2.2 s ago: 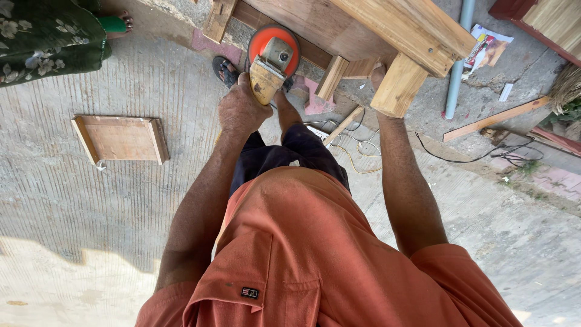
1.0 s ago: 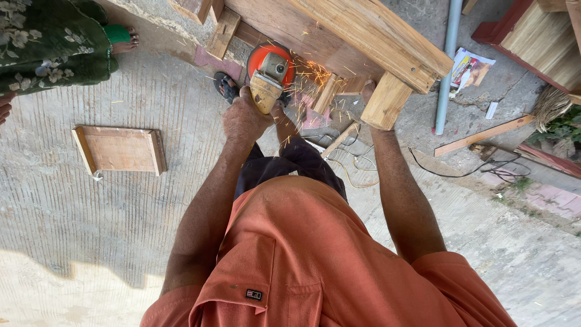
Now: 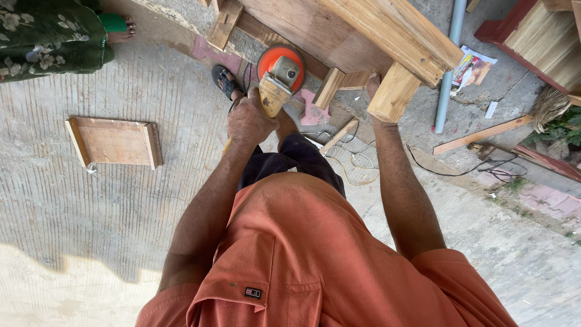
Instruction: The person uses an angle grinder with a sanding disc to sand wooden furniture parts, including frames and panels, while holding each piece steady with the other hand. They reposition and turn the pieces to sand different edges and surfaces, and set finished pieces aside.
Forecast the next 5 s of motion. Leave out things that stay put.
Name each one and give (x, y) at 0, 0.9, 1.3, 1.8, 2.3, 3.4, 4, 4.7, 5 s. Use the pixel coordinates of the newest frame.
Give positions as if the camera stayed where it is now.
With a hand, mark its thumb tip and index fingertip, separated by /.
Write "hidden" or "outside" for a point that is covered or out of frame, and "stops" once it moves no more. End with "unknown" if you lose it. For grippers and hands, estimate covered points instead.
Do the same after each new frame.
yellow angle grinder with orange disc: (274, 93) (289, 96) (289, 96) (288, 95) (290, 93) (254, 112) (249, 123) (232, 133) (228, 134)
small wooden stool with plywood top: (336, 33) (334, 36) (331, 33) (330, 33) (329, 31) (368, 26) outside (342, 13) (335, 9)
left hand: (275, 118)/(255, 94) (286, 122)/(270, 95) (289, 123)/(270, 95) (292, 126)/(271, 94) (294, 122)/(271, 93) (263, 136)/(237, 111) (254, 145)/(232, 119) (245, 156)/(218, 131) (243, 156)/(217, 135)
right hand: (374, 72)/(396, 58) (370, 75)/(391, 61) (367, 74)/(388, 59) (367, 74)/(387, 59) (366, 73)/(387, 58) (401, 58)/(417, 45) (425, 2)/outside outside outside

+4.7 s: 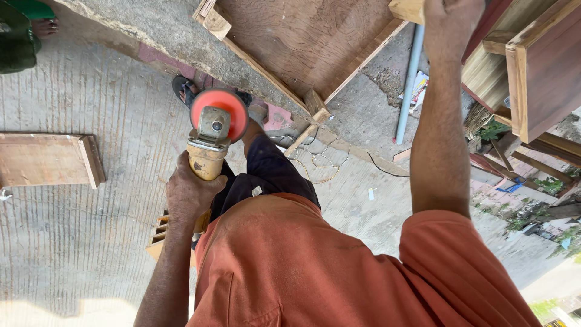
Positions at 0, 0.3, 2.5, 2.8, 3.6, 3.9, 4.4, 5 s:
yellow angle grinder with orange disc: (207, 155) (203, 156) (191, 110) (168, 129) (163, 138) (157, 139) (148, 137) (149, 133)
small wooden stool with plywood top: (313, 35) (309, 33) (317, 99) (317, 82) outside outside outside outside
left hand: (224, 178)/(191, 153) (222, 179)/(190, 157) (199, 137)/(172, 107) (182, 159)/(149, 126) (181, 165)/(154, 145) (175, 164)/(148, 144) (168, 164)/(133, 139) (170, 160)/(140, 139)
right hand: outside outside (375, 72)/(386, 63) (364, 68)/(406, 27) outside unknown

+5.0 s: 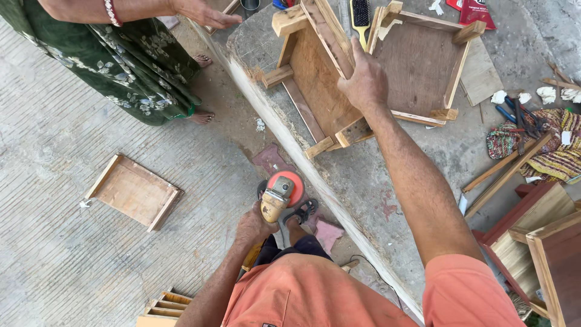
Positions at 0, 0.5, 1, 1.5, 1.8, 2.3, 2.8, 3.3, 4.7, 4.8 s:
yellow angle grinder with orange disc: (273, 205) (273, 210) (272, 211) (273, 216) (282, 219) (291, 217) (292, 211) (295, 212) (291, 201) (292, 201)
small wooden stool with plywood top: (322, 80) (316, 69) (327, 67) (321, 65) (321, 65) hidden hidden hidden hidden hidden
small wooden stool with glossy brown top: (419, 67) (419, 67) (419, 67) (419, 67) (459, 84) (464, 82) (474, 76) (452, 77) (521, 81) (538, 81)
left hand: (276, 227)/(263, 207) (281, 227)/(265, 209) (277, 232)/(263, 208) (282, 234)/(267, 216) (293, 237)/(277, 220) (302, 236)/(285, 220) (305, 227)/(287, 211) (307, 228)/(286, 214) (303, 220)/(283, 204) (303, 219)/(284, 202)
right hand: (345, 81)/(358, 37) (307, 65)/(333, 19) (304, 77)/(341, 35) (384, 144)/(401, 124) (378, 132)/(379, 109) (392, 133)/(390, 119) (399, 127)/(395, 121) (383, 128)/(384, 120) (457, 105)/(464, 82) (459, 111)/(464, 85)

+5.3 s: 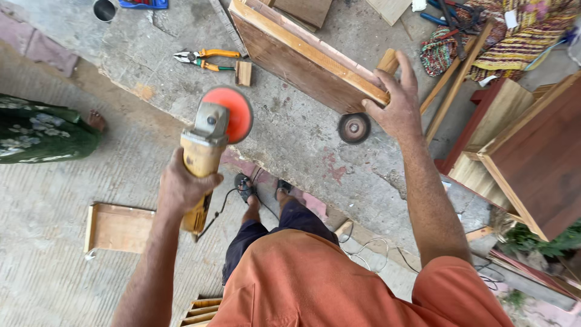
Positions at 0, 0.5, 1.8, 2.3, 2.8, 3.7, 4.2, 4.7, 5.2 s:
yellow angle grinder with orange disc: (202, 154) (191, 52) (235, 77) (185, 134) (213, 186) (204, 199) (204, 195) (202, 197) (213, 194)
small wooden stool with glossy brown top: (309, 62) (314, 61) (316, 63) (315, 52) (302, 52) (302, 67) (335, 96) (327, 120) (314, 125)
left hand: (218, 178)/(193, 158) (209, 87)/(182, 52) (243, 111)/(219, 72) (206, 153)/(182, 132) (229, 200)/(212, 187) (218, 217)/(204, 201) (217, 215)/(202, 196) (218, 212)/(201, 200) (231, 205)/(213, 195)
right hand: (362, 106)/(378, 72) (362, 103)/(392, 75) (352, 99)/(374, 76) (351, 102)/(376, 44) (329, 57)/(332, 9) (344, 35)/outside (419, 131)/(407, 113) (384, 138)/(383, 138) (319, 95)/(301, 65)

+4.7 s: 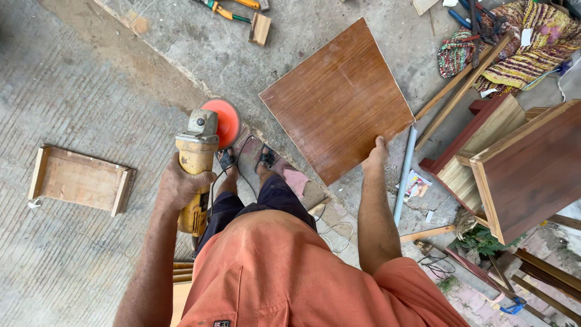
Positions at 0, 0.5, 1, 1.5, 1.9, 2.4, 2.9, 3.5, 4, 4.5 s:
yellow angle grinder with orange disc: (196, 157) (211, 154) (200, 159) (188, 164) (174, 143) (200, 138) (202, 143) (222, 140) (230, 102) (222, 100)
small wooden stool with glossy brown top: (338, 100) (326, 106) (333, 104) (325, 109) (328, 132) (494, 159) (544, 198) (512, 186) (513, 191) (513, 191)
left hand: (213, 176)/(194, 160) (229, 171)/(208, 157) (220, 173)/(200, 160) (202, 178)/(192, 162) (185, 159)/(177, 134) (207, 154)/(203, 129) (212, 161)/(213, 133) (236, 151)/(222, 130) (241, 110)/(241, 101) (229, 96)/(238, 91)
right hand: (386, 129)/(382, 129) (332, 71)/(322, 34) (352, 60)/(377, 34) (369, 96)/(379, 91) (361, 150)/(367, 133) (510, 223)/(507, 211) (541, 224)/(536, 211) (544, 194)/(534, 180) (282, 178)/(291, 128) (257, 170)/(259, 135)

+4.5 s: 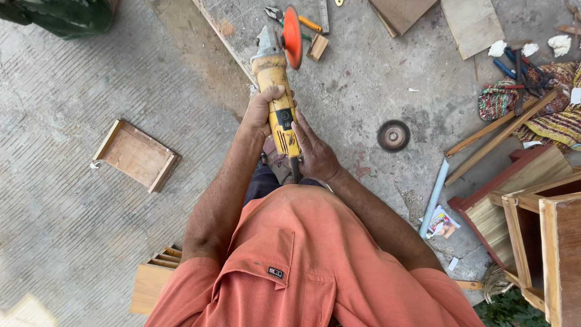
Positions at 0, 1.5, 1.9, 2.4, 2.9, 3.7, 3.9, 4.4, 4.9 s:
yellow angle grinder with orange disc: (274, 86) (262, 15) (261, 13) (252, 3) stops
left hand: (281, 88)/(288, 88) (181, 97)/(177, 104) (184, 110)/(176, 111) (179, 107)/(169, 103) (170, 178)/(164, 176) (148, 164)/(141, 162) (131, 157)/(135, 160) (160, 187)/(163, 193) (160, 190)/(168, 188)
right hand: (287, 154)/(297, 120) (233, 25)/(262, 34) (228, 24)/(253, 38) (260, 69)/(273, 54) (259, 162)/(262, 150) (230, 130)/(232, 117) (217, 129)/(218, 119) (161, 69)/(156, 60) (192, 101)/(186, 97)

